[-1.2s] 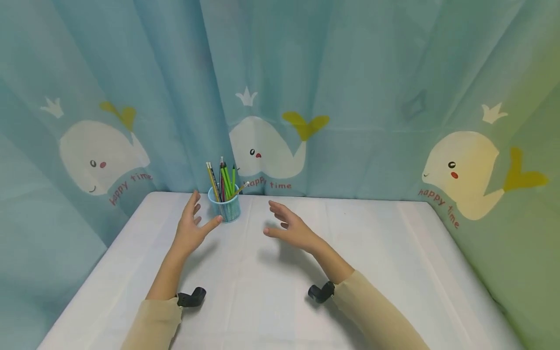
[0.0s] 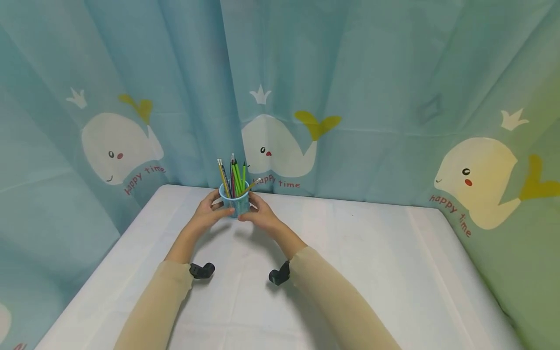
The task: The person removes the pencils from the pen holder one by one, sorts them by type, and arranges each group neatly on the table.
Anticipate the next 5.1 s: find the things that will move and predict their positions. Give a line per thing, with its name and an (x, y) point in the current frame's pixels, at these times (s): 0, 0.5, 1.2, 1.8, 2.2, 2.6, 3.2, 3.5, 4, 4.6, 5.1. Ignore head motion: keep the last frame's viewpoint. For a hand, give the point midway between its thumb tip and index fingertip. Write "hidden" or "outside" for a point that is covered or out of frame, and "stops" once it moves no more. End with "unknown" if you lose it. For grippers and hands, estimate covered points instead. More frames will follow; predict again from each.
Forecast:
light blue pen holder: (236, 201) (249, 210) (266, 221) (281, 234) (289, 240) (292, 240) stops
green pencil: (244, 178) (244, 178) (244, 178) (244, 178) (244, 178) (244, 178) (306, 212) (310, 210) (322, 203) (345, 194) (345, 209)
left hand: (227, 198) (237, 207) (254, 219) (269, 229) (279, 232) (284, 232) stops
right hand: (241, 204) (257, 207) (278, 219) (296, 231) (304, 237) (314, 218) (300, 217) (305, 211) (319, 200) (348, 187) (347, 199)

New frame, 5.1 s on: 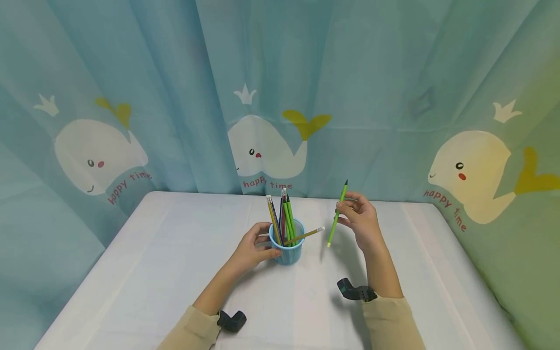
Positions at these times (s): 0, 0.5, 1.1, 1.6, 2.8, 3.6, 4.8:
green pencil: (338, 213) (335, 225) (334, 235) (331, 242) (327, 246) stops
right hand: (340, 199) (335, 210) (333, 219) (330, 228) (316, 219) (287, 219) (300, 217)

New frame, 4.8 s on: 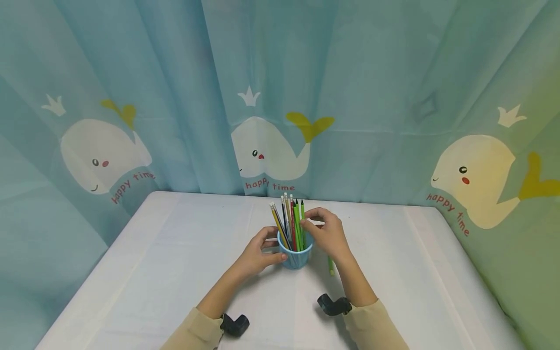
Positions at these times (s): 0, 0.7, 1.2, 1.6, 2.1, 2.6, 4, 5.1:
green pencil: (304, 225) (315, 214) (328, 207) (340, 204) (342, 206) (347, 205) (344, 212) (341, 226)
right hand: (302, 219) (318, 208) (331, 203) (342, 200) (346, 200) (347, 200) (344, 204) (341, 213)

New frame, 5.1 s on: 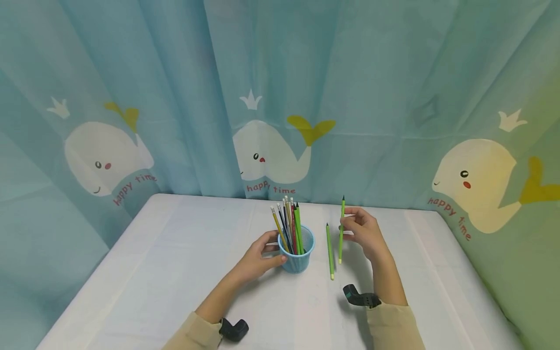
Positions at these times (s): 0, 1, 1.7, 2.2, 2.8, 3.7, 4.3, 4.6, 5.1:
green pencil: (341, 229) (339, 244) (337, 252) stops
green pencil: hidden hidden hidden hidden hidden (299, 227) (303, 229) (308, 230) (313, 226)
right hand: (342, 216) (338, 229) (336, 234) (333, 226) (318, 210) (303, 209) (303, 214) (306, 217) (316, 211)

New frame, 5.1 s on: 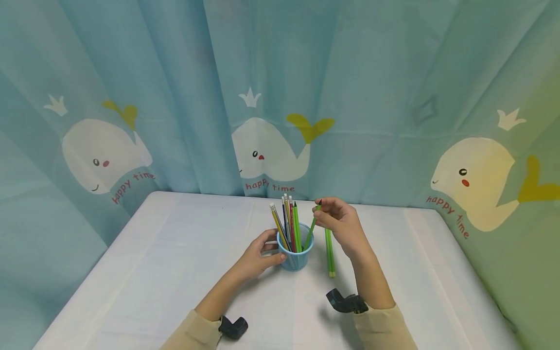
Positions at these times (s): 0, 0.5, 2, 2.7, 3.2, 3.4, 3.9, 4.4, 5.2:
green pencil: (312, 225) (320, 219) (354, 219) (352, 225) (351, 221) (350, 222) (346, 232) (343, 242) (334, 254)
right hand: (315, 210) (328, 204) (357, 200) (353, 208) (352, 210) (353, 209) (346, 214) (341, 222) (337, 229)

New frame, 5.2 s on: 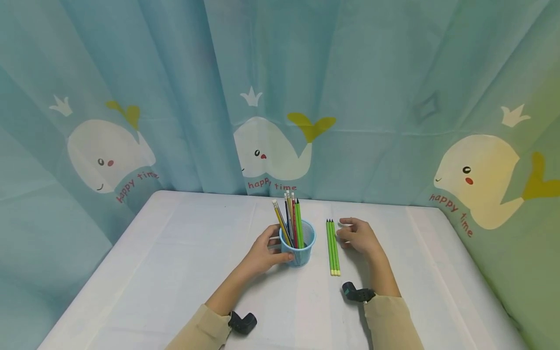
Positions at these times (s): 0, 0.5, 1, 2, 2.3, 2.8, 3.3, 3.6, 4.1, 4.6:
green pencil: hidden hidden (300, 223) (306, 224) (307, 223) (308, 223) (316, 217) (325, 213) (338, 211) (346, 216)
right hand: (340, 228) (336, 220) (308, 217) (302, 219) (303, 219) (305, 219) (316, 211) (328, 206) (341, 203) (345, 204)

